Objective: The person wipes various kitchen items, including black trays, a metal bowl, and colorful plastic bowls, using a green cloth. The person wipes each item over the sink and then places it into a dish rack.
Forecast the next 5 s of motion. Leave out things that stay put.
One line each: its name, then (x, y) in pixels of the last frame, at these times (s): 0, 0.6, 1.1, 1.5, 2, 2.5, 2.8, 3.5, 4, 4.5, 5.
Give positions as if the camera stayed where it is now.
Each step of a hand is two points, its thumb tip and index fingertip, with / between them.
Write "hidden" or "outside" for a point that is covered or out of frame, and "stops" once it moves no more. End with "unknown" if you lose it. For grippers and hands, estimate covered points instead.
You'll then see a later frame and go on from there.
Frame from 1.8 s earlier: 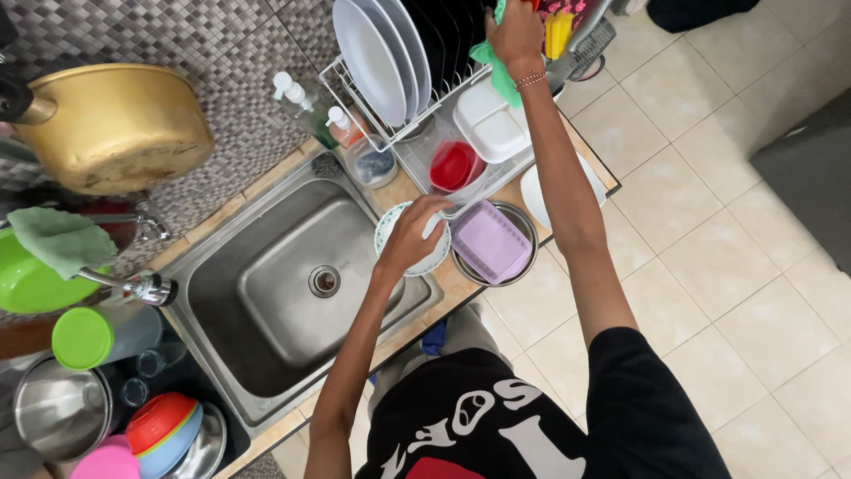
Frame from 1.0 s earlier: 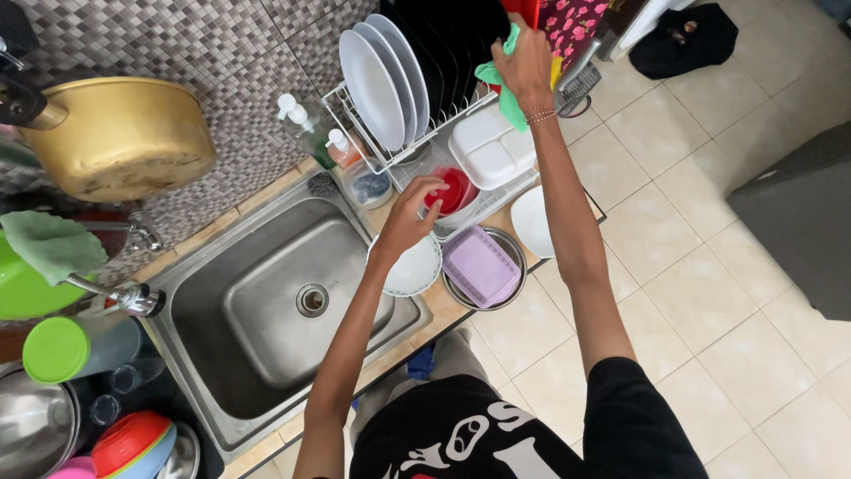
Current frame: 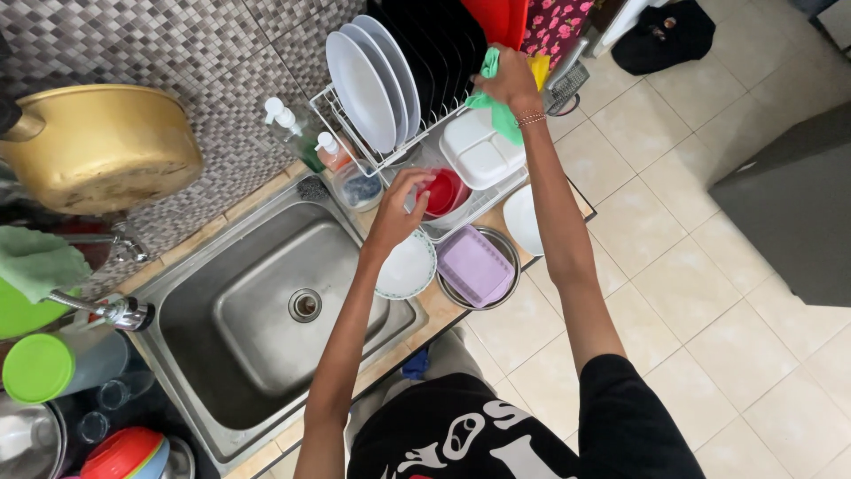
green cloth: (496, 101) (365, 243) (258, 394) (249, 386) (279, 382) (276, 382) (281, 385) (272, 390) (183, 432) (153, 421) outside
red-orange plastic bowl: (121, 454) (121, 454) (121, 454) (121, 454) (113, 448) (106, 454) (95, 460) (67, 475) outside outside outside
left hand: (427, 194)/(433, 177) (366, 278)/(323, 233) (243, 409)/(226, 403) (125, 448)/(56, 462) (145, 438)/(79, 442) (127, 442)/(63, 455) (117, 445)/(52, 462) (96, 456)/outside (80, 472)/outside outside outside
right hand: (478, 79)/(489, 56) (344, 223)/(345, 215) (236, 393)/(237, 386) (227, 377)/(235, 373) (260, 372)/(271, 364) (258, 370)/(266, 365) (262, 374)/(272, 369) (255, 380)/(262, 374) (160, 428)/(171, 418) (152, 411)/(138, 407) outside

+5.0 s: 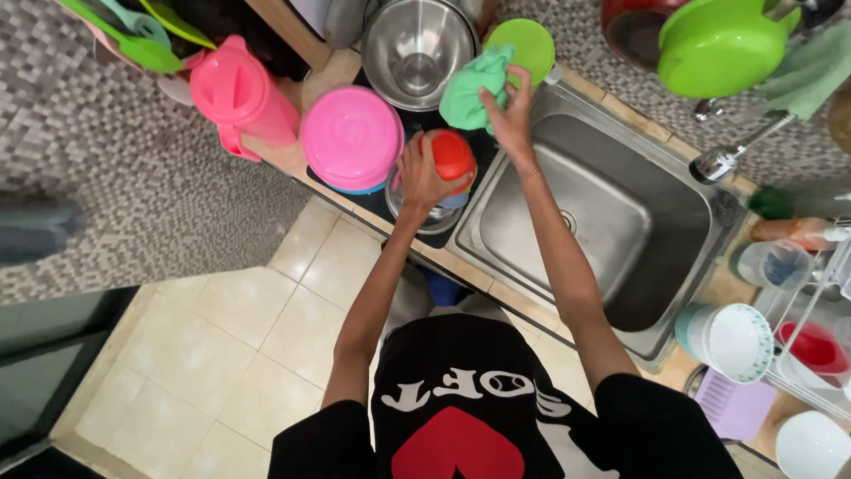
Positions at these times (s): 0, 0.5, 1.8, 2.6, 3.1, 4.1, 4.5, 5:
green cloth: (475, 89) (403, 44) (447, 60) (444, 57) (391, 79) (498, 108) (498, 145) (483, 178)
red-orange plastic bowl: (449, 157) (422, 152) (420, 150) (420, 149) (424, 149) (403, 146) (404, 148) (471, 183)
large steel mixing bowl: (419, 52) (419, 55) (424, 68) (420, 66) (420, 60) stops
left hand: (468, 174)/(434, 129) (454, 177)/(418, 123) (439, 182)/(413, 134) (436, 181)/(410, 134) (441, 181)/(415, 133) (415, 156)/(379, 127) (358, 145)/(389, 129) (445, 189)/(455, 148)
right hand: (482, 87)/(504, 64) (403, 55)/(402, 29) (438, 59)/(441, 63) (439, 68)/(441, 66) (388, 86)/(385, 61) (521, 108)/(503, 99) (507, 151)/(517, 126) (469, 207)/(470, 177)

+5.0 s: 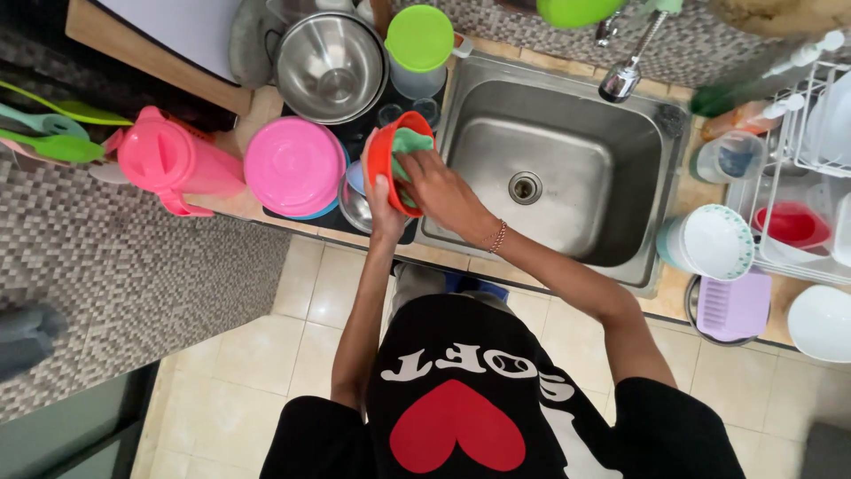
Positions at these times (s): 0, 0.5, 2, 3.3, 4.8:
green cloth: (410, 154) (531, 196) (475, 211) (501, 176) (529, 201)
red-orange plastic bowl: (398, 162) (490, 181) (464, 174) (464, 199) (426, 15)
left hand: (375, 176)/(377, 136) (494, 239)/(493, 171) (416, 181)/(446, 166) (430, 185)/(441, 200) (434, 57)/(437, 38)
right hand: (406, 186)/(397, 157) (534, 156)/(498, 151) (465, 231)/(475, 211) (501, 180)/(502, 165) (534, 202)/(540, 191)

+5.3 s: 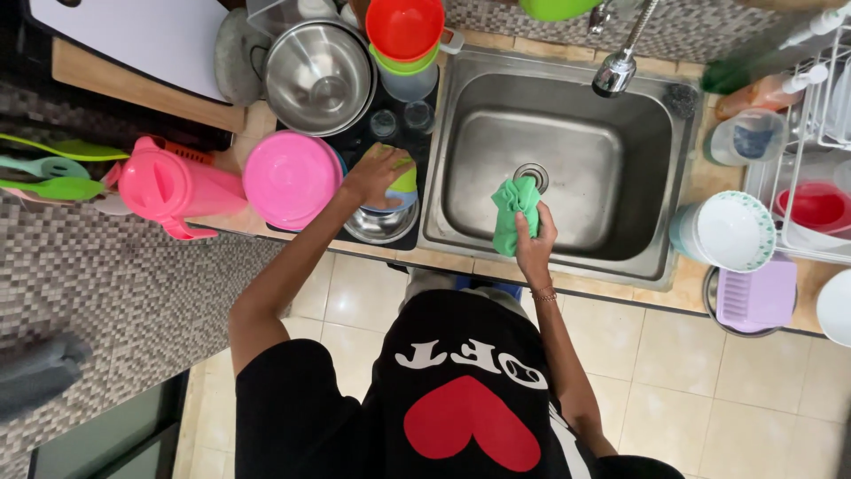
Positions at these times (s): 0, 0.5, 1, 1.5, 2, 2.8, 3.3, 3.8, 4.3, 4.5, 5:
green cloth: (515, 214) (504, 211) (507, 201) (431, 150) (441, 185) (485, 232) (517, 244) (519, 216) (480, 211) (473, 198) (445, 230)
lime green plastic bowl: (402, 176) (390, 170) (367, 166) (405, 178) (438, 198) (465, 210) (491, 202) (457, 208) (472, 261) (472, 250) (437, 190)
left hand: (402, 199)/(416, 163) (389, 199)/(401, 164) (371, 195)/(365, 158) (378, 174)/(375, 141) (403, 191)/(405, 160) (474, 223)/(441, 177) (494, 263)/(468, 217) (404, 208)/(425, 201) (448, 226)/(457, 241) (437, 220)/(465, 228) (396, 200)/(434, 182)
right hand: (519, 212)/(525, 199) (509, 210)/(515, 195) (520, 196)/(528, 180) (429, 176)/(421, 142) (454, 210)/(436, 198) (498, 184)/(459, 183) (529, 204)/(507, 185) (504, 212)/(509, 191) (475, 222)/(474, 198) (466, 215)/(464, 195) (430, 251)/(428, 233)

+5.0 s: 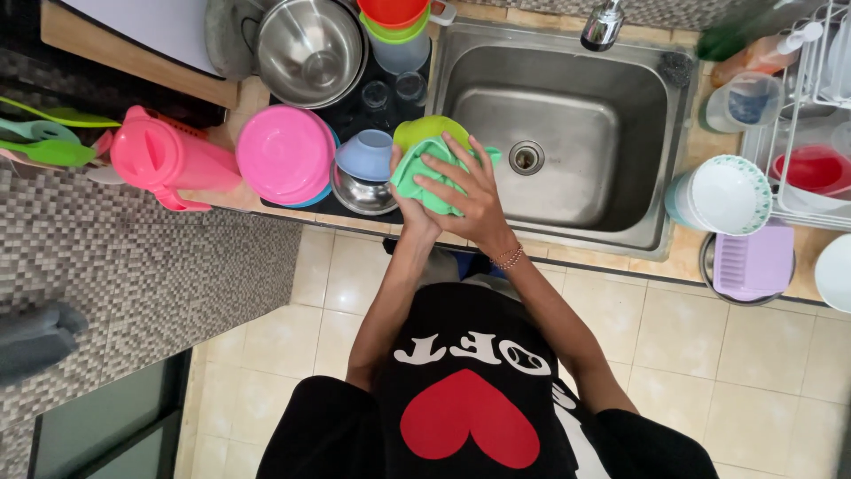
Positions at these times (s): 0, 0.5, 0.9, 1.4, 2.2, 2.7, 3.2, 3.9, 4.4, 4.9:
green cloth: (436, 176) (491, 133) (467, 167) (493, 154) (521, 173) (513, 170) (523, 172) (501, 164) (471, 107) (433, 119)
lime green plastic bowl: (428, 140) (462, 185) (433, 182) (461, 171) outside outside outside stops
light blue plastic bowl: (366, 154) (366, 154) (366, 154) (366, 154) (366, 154) (366, 154) (386, 139) (365, 108) (410, 112) (462, 107)
left hand: (388, 153)/(426, 136) (418, 164)/(445, 162) (400, 168)/(429, 161) (473, 186)/(468, 171) (412, 10)/outside (420, 21)/(416, 0) (384, 175)/(393, 141) (346, 140)/(346, 107) (372, 113)/(371, 97) (417, 138)/(423, 115)
right hand: (422, 200)/(418, 177) (488, 143)/(487, 124) (461, 181)/(469, 153) (490, 163)/(492, 152) (531, 165)/(531, 157) (523, 161)/(526, 153) (536, 163)/(535, 154) (513, 156)/(513, 145) (484, 122)/(489, 83) (445, 150)/(431, 119)

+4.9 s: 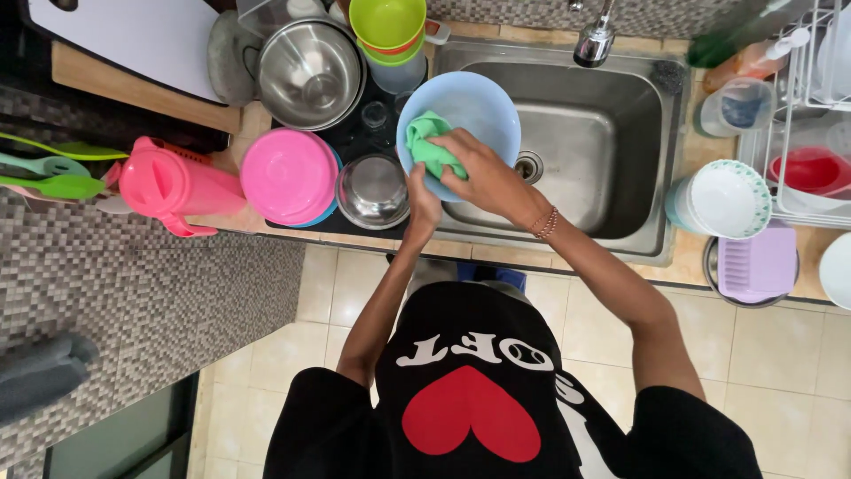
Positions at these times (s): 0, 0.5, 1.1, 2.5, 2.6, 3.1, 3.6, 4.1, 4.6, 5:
green cloth: (432, 144) (461, 155) (504, 196) (476, 145) (452, 166) (453, 182) (398, 170) (413, 151) (450, 179) (440, 178)
light blue plastic bowl: (460, 133) (477, 173) (480, 174) (463, 197) (448, 212) (410, 193) (387, 192) (294, 91) (305, 55) (309, 68)
left hand: (417, 160)/(422, 138) (427, 155)/(446, 148) (480, 209)/(485, 169) (445, 190)/(450, 204) (421, 184)/(445, 183) (363, 194)/(387, 175) (367, 176)/(394, 195) (310, 89)/(313, 88) (334, 93)/(338, 80) (340, 103)/(329, 100)
right hand: (446, 172)/(430, 144) (479, 174)/(456, 161) (541, 150)/(486, 156) (467, 171)/(468, 146) (444, 193)/(443, 169) (448, 199)/(447, 179) (396, 190)/(389, 172) (416, 145)/(416, 134) (455, 171)/(460, 161) (445, 168)/(449, 159)

